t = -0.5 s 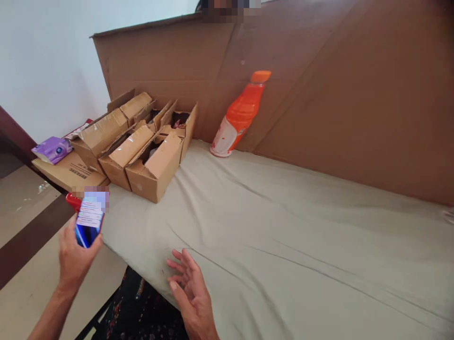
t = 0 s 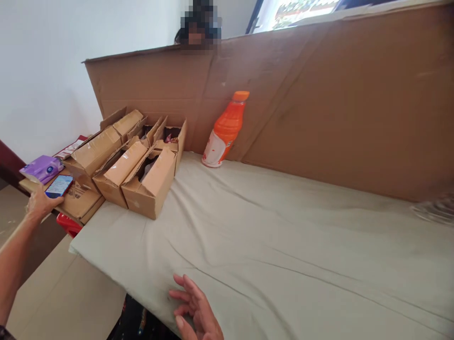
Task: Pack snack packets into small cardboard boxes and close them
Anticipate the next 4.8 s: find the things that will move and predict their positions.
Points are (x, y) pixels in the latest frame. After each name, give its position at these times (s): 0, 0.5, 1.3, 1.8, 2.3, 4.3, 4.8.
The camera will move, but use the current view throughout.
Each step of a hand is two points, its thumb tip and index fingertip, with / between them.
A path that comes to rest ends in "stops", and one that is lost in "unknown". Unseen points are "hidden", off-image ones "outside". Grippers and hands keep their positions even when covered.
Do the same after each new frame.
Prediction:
small cardboard box: (150, 182) (150, 182) (158, 185) (186, 217) (165, 236) (158, 217) (158, 209)
bunch of red and white snack packets: hidden hidden (164, 176) (189, 208) (163, 231) (299, 174) (282, 183)
left hand: (60, 185)/(53, 180) (93, 201)/(89, 194) (166, 199)/(168, 191) (176, 244)/(186, 243) (124, 260)/(134, 269) (143, 237)/(123, 210) (159, 253)/(122, 222)

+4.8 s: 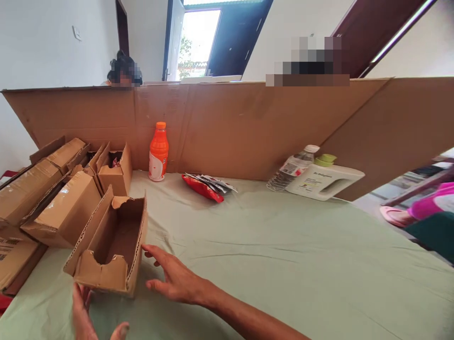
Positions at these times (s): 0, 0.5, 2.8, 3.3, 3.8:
small cardboard box: (112, 246) (122, 246) (97, 217) stops
flat white snack packets: hidden hidden (172, 149) (184, 188) (184, 188)
right hand: (147, 290)/(138, 247) (137, 291)/(145, 237) (160, 148)/(163, 155) (107, 176)/(105, 181) (83, 213)/(82, 215)

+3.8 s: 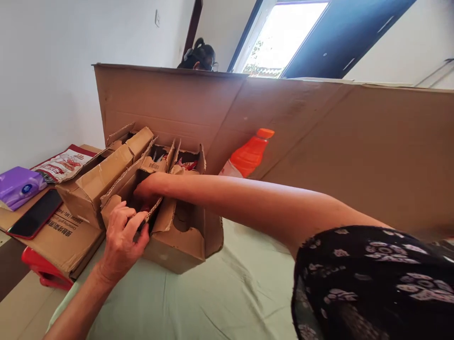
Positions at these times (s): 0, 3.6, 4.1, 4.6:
small taped cardboard box: (131, 198) (137, 209) stops
red snack packets: (187, 165) (250, 135) (301, 207) hidden
left hand: (141, 221)/(149, 214) (192, 182)/(189, 174) (165, 168)/(160, 161) (161, 182)/(159, 176)
right hand: (145, 206)/(142, 208) (268, 125)/(249, 125) (292, 163)/(295, 167) (163, 159)/(156, 156)

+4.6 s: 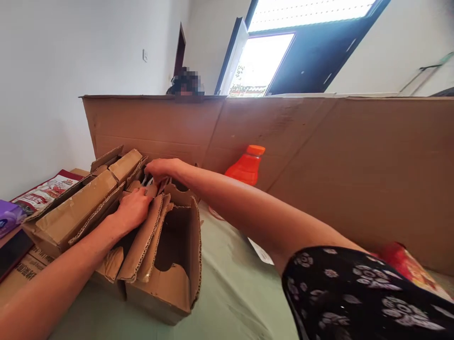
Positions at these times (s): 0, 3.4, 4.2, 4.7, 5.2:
small cardboard box: (145, 182) (146, 172) stops
white Super Meal packets: (148, 180) (309, 207) stops
long taped cardboard box: (71, 215) (63, 220) (66, 207) (68, 219) (54, 205)
colourful snack packets: hidden (79, 209) (79, 193) (67, 208) hidden
left hand: (151, 209)/(148, 203) (76, 245)/(89, 237) (68, 241)/(75, 232) (67, 254)/(8, 221) (60, 232)/outside
right hand: (152, 183)/(145, 180) (96, 199)/(81, 196) (96, 182)/(99, 187) (87, 191)/(86, 197) unknown

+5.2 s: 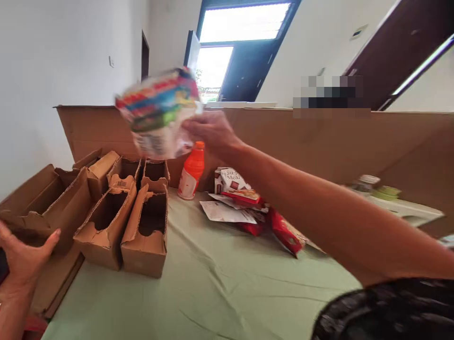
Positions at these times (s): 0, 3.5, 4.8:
long taped cardboard box: (48, 208) (64, 201) (64, 201)
small cardboard box: (98, 166) (108, 168) (108, 170)
purple tissue pack: hidden (207, 160) (193, 194)
purple tissue pack: hidden (108, 174) (118, 140)
left hand: (59, 228)/outside (111, 185)/(108, 183) (111, 187)/(108, 183)

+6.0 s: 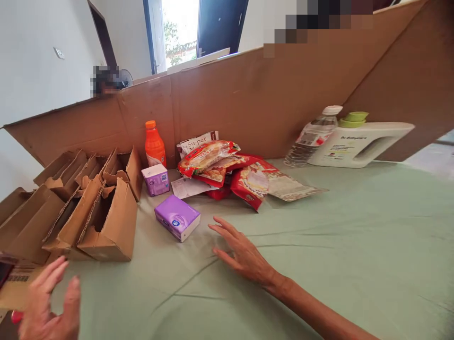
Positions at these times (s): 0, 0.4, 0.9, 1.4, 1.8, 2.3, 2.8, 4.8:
small cardboard box: (110, 222) (112, 219) (204, 287) (215, 289) (220, 291) (230, 315) (214, 305) outside
purple tissue pack: (177, 217) (168, 213) (289, 256) (269, 243) (265, 233) (265, 233) (265, 233) outside
left hand: (65, 283)/(56, 259) (108, 219)/(100, 202) (176, 339)/(194, 309) outside outside outside outside outside/(181, 281)
right hand: (216, 249)/(205, 228) (170, 232)/(175, 203) (313, 277)/(296, 241) (283, 260)/(272, 229) (319, 313)/(303, 269) outside (280, 324)/(267, 305) (300, 325)/(270, 316)

